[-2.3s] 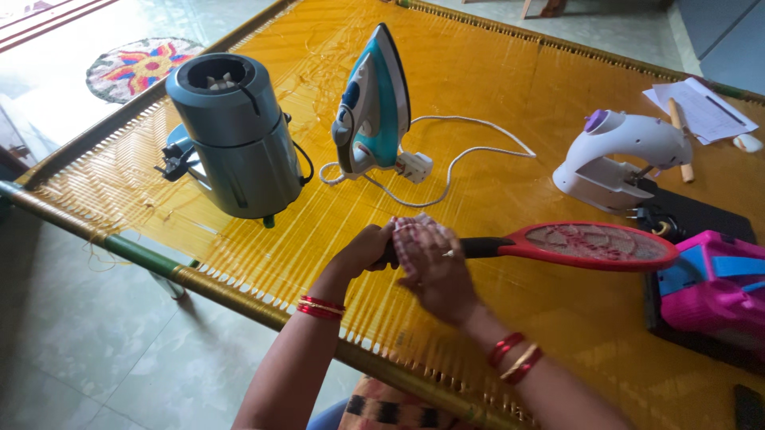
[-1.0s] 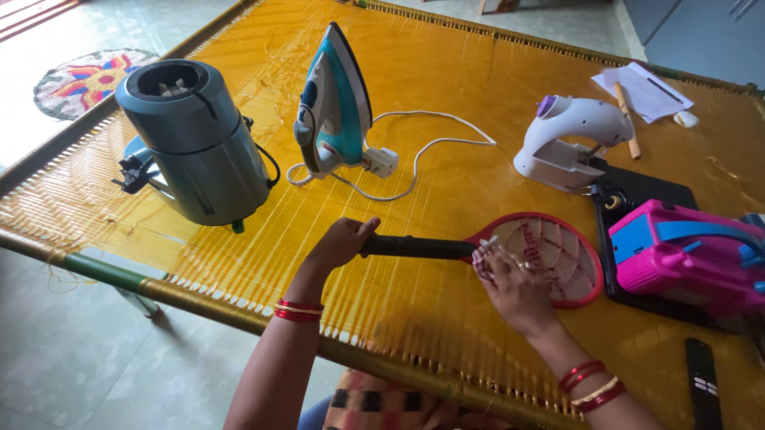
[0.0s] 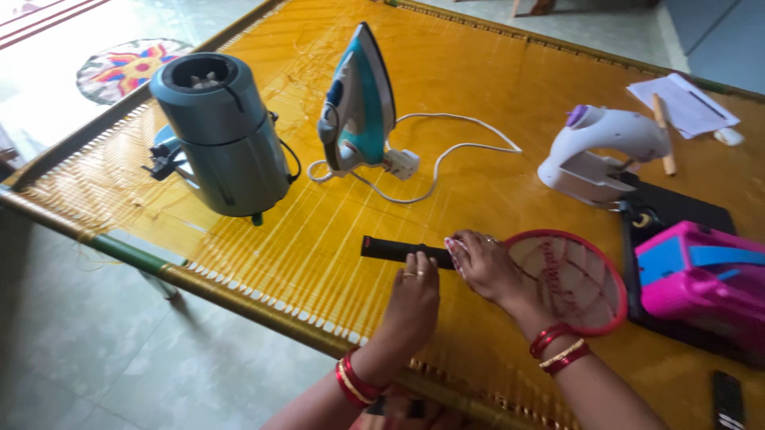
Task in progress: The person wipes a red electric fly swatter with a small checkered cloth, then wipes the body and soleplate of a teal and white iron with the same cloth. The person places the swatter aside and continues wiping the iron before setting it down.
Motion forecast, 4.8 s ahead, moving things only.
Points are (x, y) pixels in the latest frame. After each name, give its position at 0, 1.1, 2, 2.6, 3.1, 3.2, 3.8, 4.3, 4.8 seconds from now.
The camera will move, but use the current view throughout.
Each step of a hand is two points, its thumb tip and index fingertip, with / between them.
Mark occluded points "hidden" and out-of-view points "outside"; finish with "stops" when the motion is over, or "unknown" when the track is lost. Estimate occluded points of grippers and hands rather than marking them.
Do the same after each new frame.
red and white checkered cloth: (458, 252) (513, 249) (514, 236) (611, 271) (609, 300) (598, 309) (565, 230) (543, 229) (548, 225)
left hand: (430, 293)/(428, 255) (462, 283)/(458, 261) (491, 279)/(481, 259) stops
right hand: (449, 244)/(453, 234) (514, 235)/(511, 219) (511, 252)/(499, 235) (612, 290)/(604, 269) (606, 317)/(613, 294) (590, 325)/(597, 303) (560, 234)/(566, 221) (547, 235)/(544, 223) (544, 238)/(548, 219)

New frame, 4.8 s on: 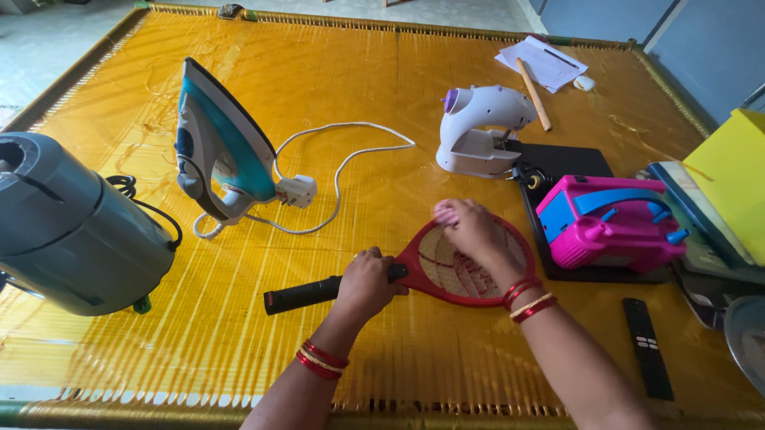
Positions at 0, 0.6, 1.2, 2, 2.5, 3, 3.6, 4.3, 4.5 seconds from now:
red electric fly swatter: (418, 265) (420, 264) (435, 272) (435, 272) (435, 272) (426, 277) (424, 271) (487, 207) (551, 174)
red and white checkered cloth: (447, 214) (483, 305) (441, 221) (414, 231) (436, 215) (434, 233) (483, 301) (547, 292) (560, 309)
left hand: (405, 292)/(392, 269) (403, 293)/(390, 272) (573, 395)/(591, 355) outside (442, 347)/(426, 346) (394, 307)/(392, 279) (395, 293)/(385, 280) (453, 248)/(430, 229) (522, 221)/(506, 214)
right hand: (447, 228)/(446, 208) (488, 330)/(477, 311) (446, 260)/(434, 242) (429, 268)/(414, 248) (456, 255)/(440, 240) (447, 257)/(434, 230) (515, 329)/(482, 319) (535, 324)/(538, 299) (491, 327)/(507, 281)

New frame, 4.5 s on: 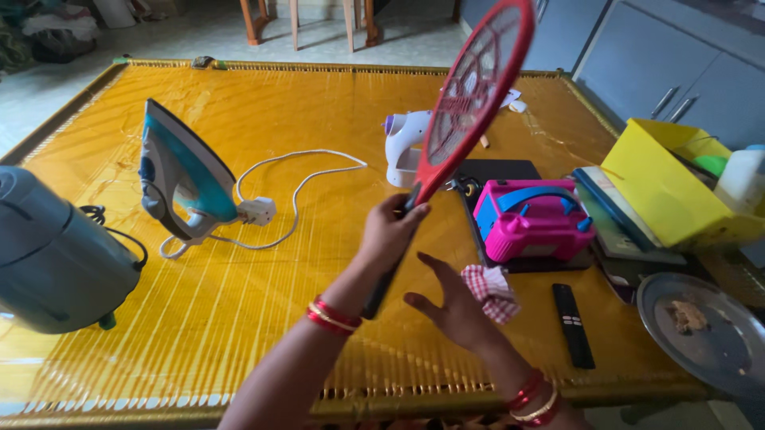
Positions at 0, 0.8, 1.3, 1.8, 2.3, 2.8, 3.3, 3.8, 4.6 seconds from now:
red electric fly swatter: (433, 165) (565, 131) (579, 170) (582, 175) (578, 175) (552, 181) stops
red and white checkered cloth: (490, 293) (490, 293) (490, 293) (490, 293) (490, 293) (483, 283) (406, 260) (414, 268) (415, 273)
teal and white iron: (184, 176) (184, 176) (184, 176) (184, 176) (184, 176) (184, 176) (184, 176) (178, 166) (207, 177)
left hand: (425, 207)/(417, 205) (431, 233)/(434, 231) (418, 239)/(420, 238) (418, 241)/(420, 240) (421, 238)/(423, 236) (414, 231)/(419, 230) (370, 178)/(361, 170) (181, 200)/(128, 203) (222, 210)/(223, 208)
right hand: (409, 299)/(421, 259) (580, 216)/(597, 200) (592, 230)/(610, 222) (590, 231)/(604, 228) (591, 232)/(603, 224) (475, 292)/(485, 257) (403, 270)/(401, 244) (409, 290)/(407, 257) (411, 291)/(406, 261)

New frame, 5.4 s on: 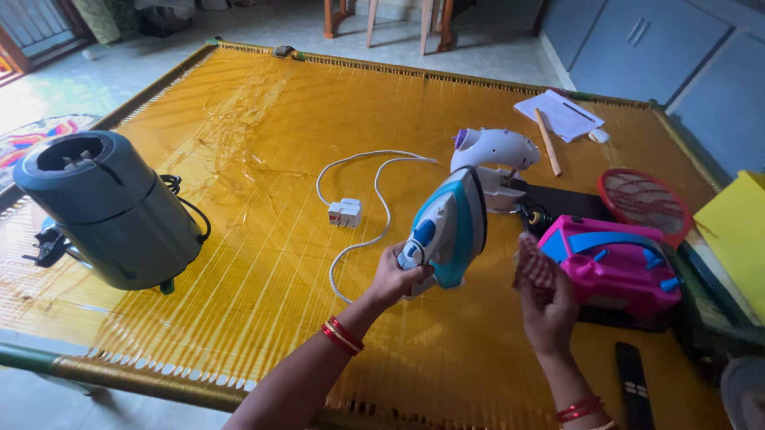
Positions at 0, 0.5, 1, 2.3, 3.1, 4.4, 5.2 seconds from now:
red and white checkered cloth: (534, 268) (446, 183) (416, 217) (467, 208) (464, 207) (478, 292) (460, 236)
teal and white iron: (447, 229) (433, 239) (438, 238) (446, 229) (440, 232) (450, 248) (440, 265)
left hand: (433, 268)/(432, 256) (391, 234)/(422, 248) (387, 245)/(425, 250) (458, 247)/(443, 172) (442, 237)/(442, 169) (452, 213)/(450, 189) (443, 247)/(431, 219)
right hand: (521, 274)/(533, 250) (412, 221)/(422, 186) (419, 212)/(423, 199) (451, 236)/(460, 212) (470, 231)/(470, 193) (485, 273)/(468, 259) (453, 215)/(438, 223)

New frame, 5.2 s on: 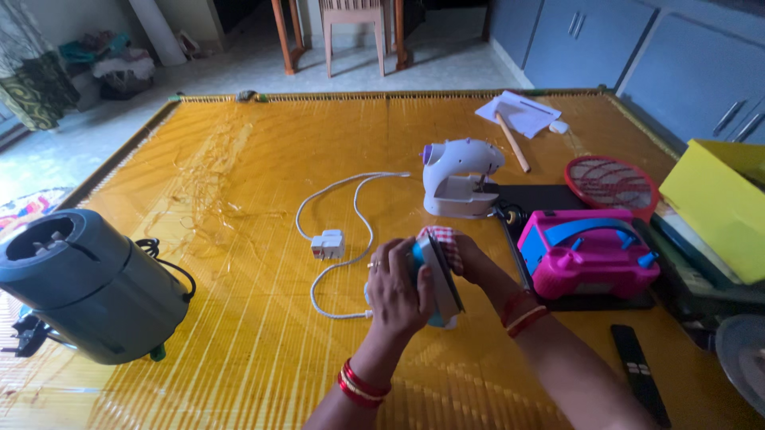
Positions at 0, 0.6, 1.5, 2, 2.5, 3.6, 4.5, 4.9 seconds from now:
red and white checkered cloth: (445, 246) (444, 249) (457, 318) (459, 319) (438, 221) (437, 272) (429, 291) (442, 210)
teal and white iron: (428, 281) (430, 280) (429, 268) (428, 268) (417, 267) (435, 241) (464, 250) (448, 266)
left hand: (426, 264)/(410, 238) (427, 272)/(407, 238) (435, 229)/(412, 208) (431, 232)/(410, 210) (401, 234)/(404, 217) (400, 251)/(399, 248) (402, 274)/(434, 264) (404, 275)/(449, 292)
right hand: (434, 227)/(421, 238) (427, 223)/(423, 239) (474, 288)/(452, 302) (458, 305)/(476, 288) (425, 239)/(435, 207) (430, 311)/(417, 285) (438, 318)/(424, 298) (432, 245)/(424, 219)

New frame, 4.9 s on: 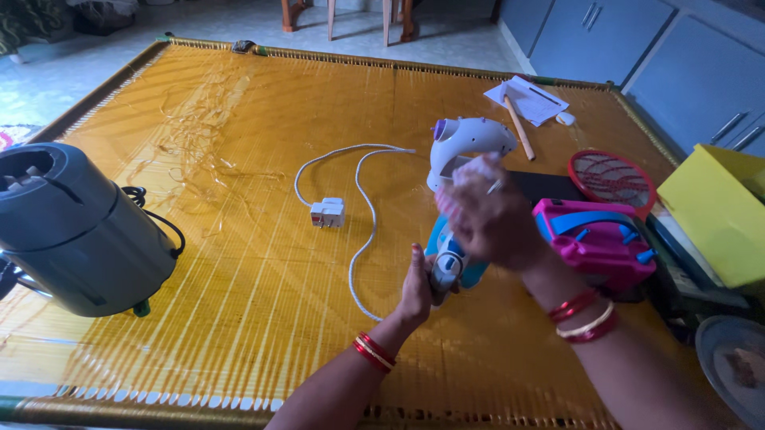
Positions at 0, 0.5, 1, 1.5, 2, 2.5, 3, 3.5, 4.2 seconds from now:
red and white checkered cloth: (469, 185) (441, 226) (484, 180) (504, 247) (536, 200) (505, 325) (506, 315) (552, 311) (508, 272)
teal and white iron: (457, 245) (461, 247) (467, 234) (476, 236) (497, 243) (501, 248) (501, 249) (503, 250) (488, 235)
left hand: (411, 251)/(454, 271) (407, 249)/(446, 273) (424, 245)/(447, 266) (465, 258)/(449, 257) (502, 282)/(484, 262) (513, 274)/(512, 271) (511, 272)/(519, 273) (493, 273)/(483, 243) (504, 306)/(481, 273)
right hand: (453, 221)/(449, 193) (436, 236)/(445, 226) (475, 204)/(463, 186) (497, 272)/(497, 251) (541, 242)/(548, 214) (524, 295)/(517, 274) (481, 311)/(502, 283) (529, 310)/(543, 296) (532, 290)/(522, 269)

